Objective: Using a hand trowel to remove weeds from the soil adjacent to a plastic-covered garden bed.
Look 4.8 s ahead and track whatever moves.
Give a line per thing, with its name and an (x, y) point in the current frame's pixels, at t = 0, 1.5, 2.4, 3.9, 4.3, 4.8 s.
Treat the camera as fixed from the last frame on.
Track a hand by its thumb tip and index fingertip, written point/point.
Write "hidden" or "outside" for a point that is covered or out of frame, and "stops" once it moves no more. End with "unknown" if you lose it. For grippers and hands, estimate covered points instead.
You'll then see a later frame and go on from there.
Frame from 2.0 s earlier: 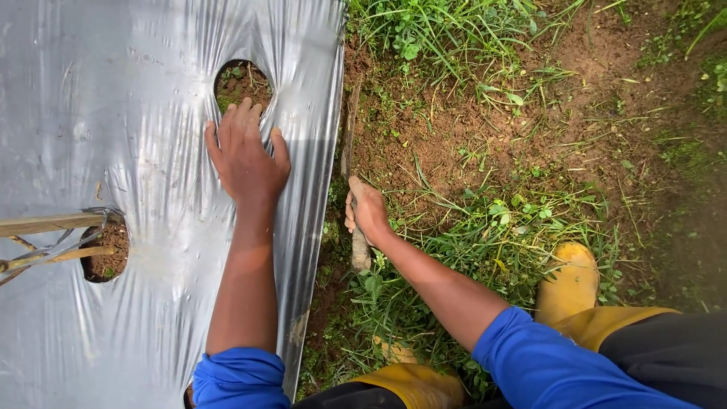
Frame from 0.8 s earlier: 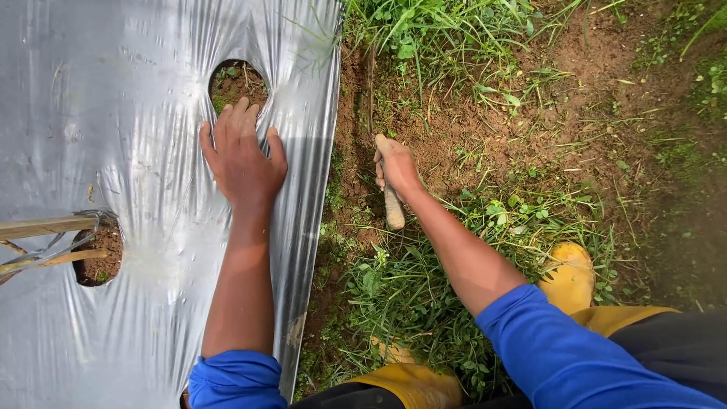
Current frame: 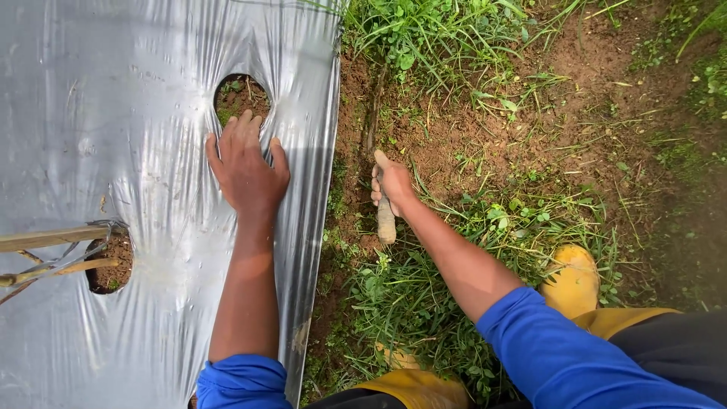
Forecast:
wooden-handled metal trowel: (375, 152) (367, 160) (368, 162) (406, 143) (376, 160) (397, 156)
right hand: (382, 151)/(375, 174) (371, 162)/(366, 182) (375, 162)/(372, 186) (413, 140)/(400, 160) (382, 161)/(383, 182) (401, 164)/(397, 181)

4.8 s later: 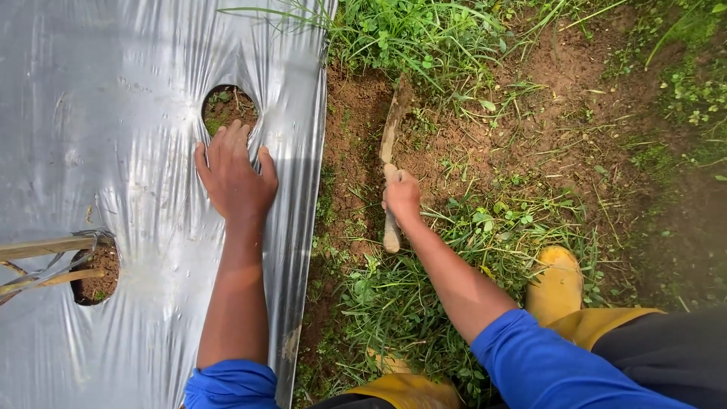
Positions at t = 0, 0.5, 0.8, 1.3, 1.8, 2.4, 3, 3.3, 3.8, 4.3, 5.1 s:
wooden-handled metal trowel: (387, 161) (383, 166) (384, 167) (384, 168) (385, 170) (385, 169) (386, 168) (385, 168) (382, 173) stops
right hand: (391, 169)/(388, 185) (383, 172)/(381, 182) (383, 176)/(382, 185) (383, 176)/(382, 182) (381, 179)/(381, 184) (380, 180)/(383, 182) (379, 179)/(385, 178) (378, 180)/(385, 179) (372, 181)/(374, 183) (375, 183)/(378, 186) (377, 183)/(380, 185)

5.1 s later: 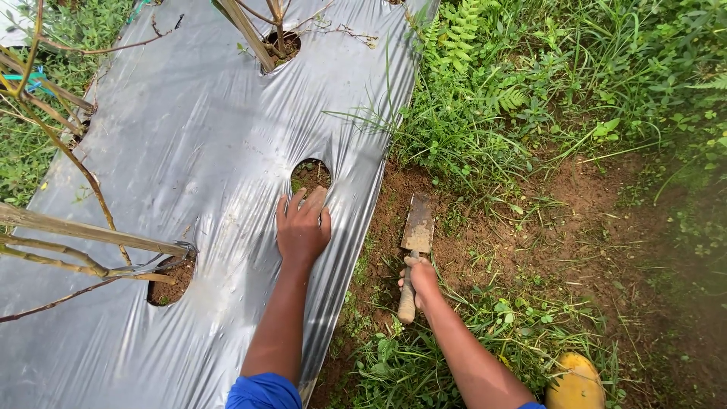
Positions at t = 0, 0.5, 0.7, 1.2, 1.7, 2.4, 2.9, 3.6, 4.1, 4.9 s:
left hand: (323, 210)/(324, 192) (322, 208)/(322, 191) (324, 206)/(322, 190) (324, 204)/(321, 188) (324, 202)/(322, 187) (328, 199)/(323, 194) (323, 196)/(319, 194) stops

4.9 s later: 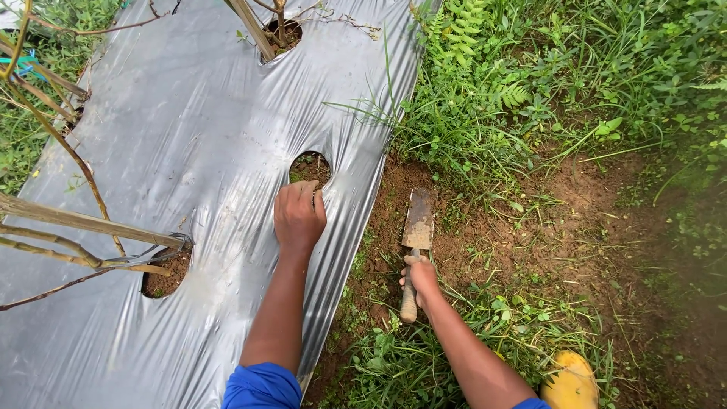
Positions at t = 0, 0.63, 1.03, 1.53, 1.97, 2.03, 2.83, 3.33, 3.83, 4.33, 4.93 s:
wooden-handled metal trowel: (416, 250) (416, 250) (415, 248) (419, 242) (421, 239) (418, 238) (397, 213) (418, 208) (456, 173) (456, 73) (422, 147)
left hand: (318, 188)/(316, 183) (318, 196)/(318, 186) (318, 198)/(315, 185) (317, 200)/(316, 189) (307, 202)/(308, 191) (303, 201)/(303, 189) (290, 175)/(258, 155) (305, 146)/(256, 134) (309, 141)/(260, 128) (311, 145)/(271, 125) (305, 155)/(271, 129)
right hand: (407, 259)/(408, 260) (407, 257)/(408, 259) (406, 254)/(407, 256) (412, 247)/(412, 249) (410, 248)/(412, 247) (407, 250)/(410, 248) (405, 220)/(403, 239) (422, 216)/(414, 230) (462, 173)/(445, 182) (464, 78)/(440, 95) (415, 155)/(415, 165)

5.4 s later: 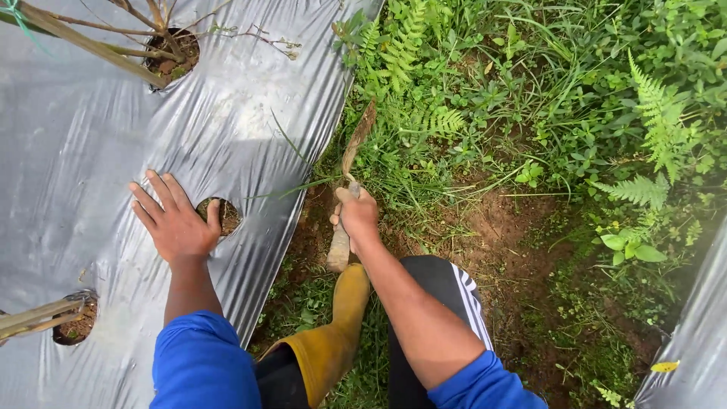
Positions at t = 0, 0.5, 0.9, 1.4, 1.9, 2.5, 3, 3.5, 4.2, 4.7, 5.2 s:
wooden-handled metal trowel: (349, 180) (311, 195) (338, 208) (354, 234) (342, 212) (364, 227) (356, 223) (349, 230) (356, 228) (368, 231) (348, 217)
left hand: (216, 198)/(165, 174) (219, 195)/(206, 149) (259, 168)/(212, 143) (257, 166)/(217, 143) (281, 165)/(274, 136) (302, 169)/(270, 133) (298, 167)/(270, 131) (297, 160)/(271, 131) stops
right hand: (339, 193)/(341, 197) (316, 215)/(315, 220) (342, 216)/(339, 228) (361, 242)/(361, 251) (345, 218)/(346, 233) (362, 235)/(372, 237) (359, 225)/(355, 243) (357, 232)/(353, 248) (361, 231)/(364, 246) (374, 239)/(373, 251) (353, 226)/(348, 245)

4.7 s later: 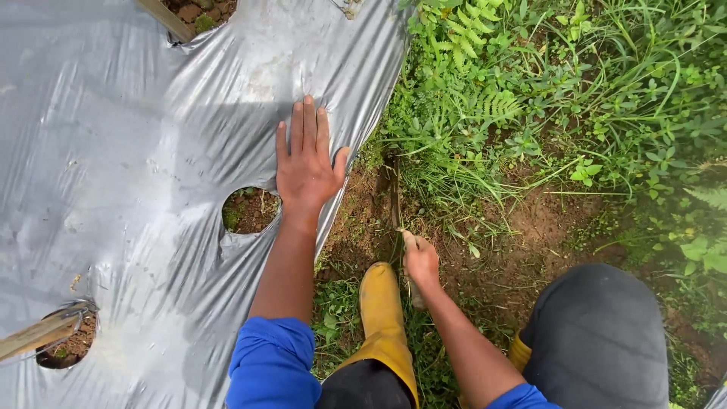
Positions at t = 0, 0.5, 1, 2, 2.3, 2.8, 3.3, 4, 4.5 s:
wooden-handled metal trowel: (399, 227) (386, 213) (391, 215) (398, 224) (394, 221) (401, 218) (439, 231) (395, 228) (408, 236)
right hand: (407, 236)/(403, 248) (392, 223)/(386, 244) (400, 224)/(394, 243) (405, 233)/(400, 253) (401, 229)/(398, 249) (412, 221)/(410, 242) (444, 243)/(429, 258) (404, 235)/(395, 255) (415, 244)/(412, 263)

